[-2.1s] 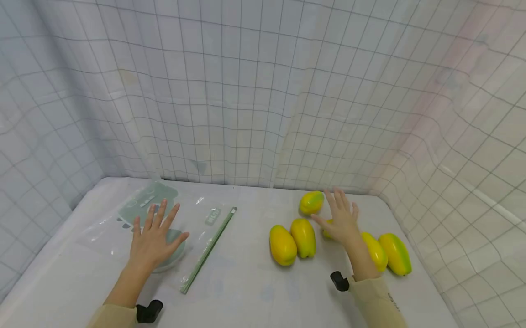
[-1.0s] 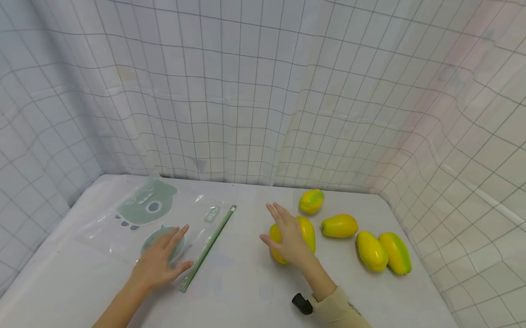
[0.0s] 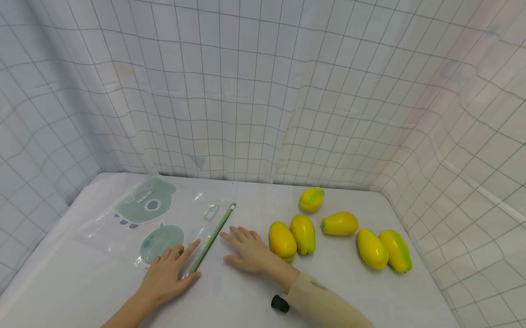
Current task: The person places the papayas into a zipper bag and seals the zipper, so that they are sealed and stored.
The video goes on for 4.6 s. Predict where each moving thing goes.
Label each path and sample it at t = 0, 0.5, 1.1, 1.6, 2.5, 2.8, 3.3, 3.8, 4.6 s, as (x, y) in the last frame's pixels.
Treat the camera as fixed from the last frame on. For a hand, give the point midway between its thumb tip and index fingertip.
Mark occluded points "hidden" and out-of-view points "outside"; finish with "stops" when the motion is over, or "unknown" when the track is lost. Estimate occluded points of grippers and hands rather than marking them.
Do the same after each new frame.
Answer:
left hand: (192, 256) (192, 256) (191, 257) (192, 259) (189, 259) (185, 257) (180, 255) stops

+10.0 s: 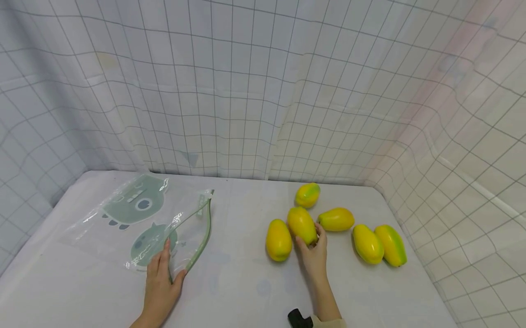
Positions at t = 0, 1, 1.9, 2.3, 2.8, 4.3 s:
yellow papaya: (302, 225) (264, 216) (226, 229) (209, 233) (200, 232) (183, 241)
right hand: (298, 229) (261, 221) (224, 232) (208, 234) (198, 231) (183, 240)

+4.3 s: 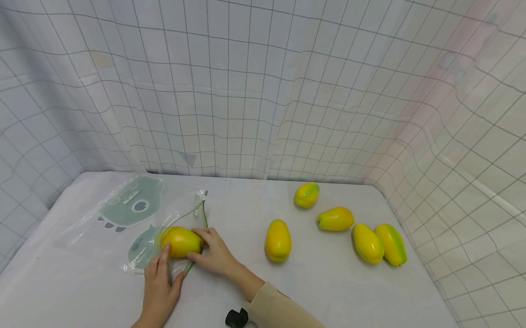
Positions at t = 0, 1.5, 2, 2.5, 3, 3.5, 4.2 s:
yellow papaya: (181, 242) (167, 235) (164, 235) (163, 233) (167, 233) stops
right hand: (182, 241) (174, 235) (173, 233) (173, 233) (178, 230) (205, 217) (248, 220)

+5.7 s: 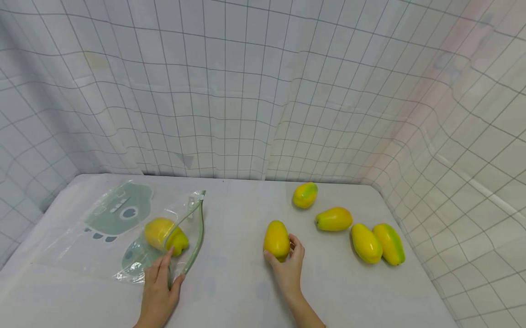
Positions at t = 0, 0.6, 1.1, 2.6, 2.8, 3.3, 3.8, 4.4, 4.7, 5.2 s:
yellow papaya: (276, 241) (278, 238) (278, 237) (219, 245) (212, 250) (199, 252) (191, 245) (189, 236) (187, 232) (184, 228)
right hand: (269, 242) (273, 241) (274, 240) (220, 244) (213, 247) (200, 248) (192, 242) (188, 235) (186, 232) (184, 230)

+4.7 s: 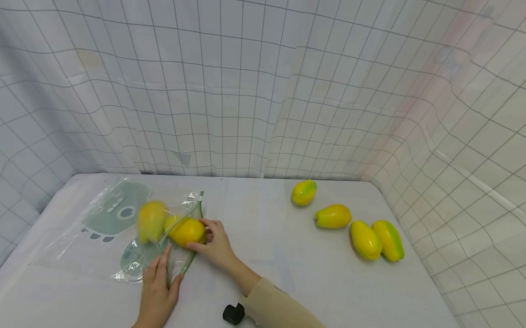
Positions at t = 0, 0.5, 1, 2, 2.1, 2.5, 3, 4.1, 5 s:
yellow papaya: (185, 231) (181, 227) (179, 225) (173, 220) stops
right hand: (184, 231) (182, 229) (181, 226) (179, 224) (179, 224) (179, 224) (205, 214) (307, 200) (385, 220)

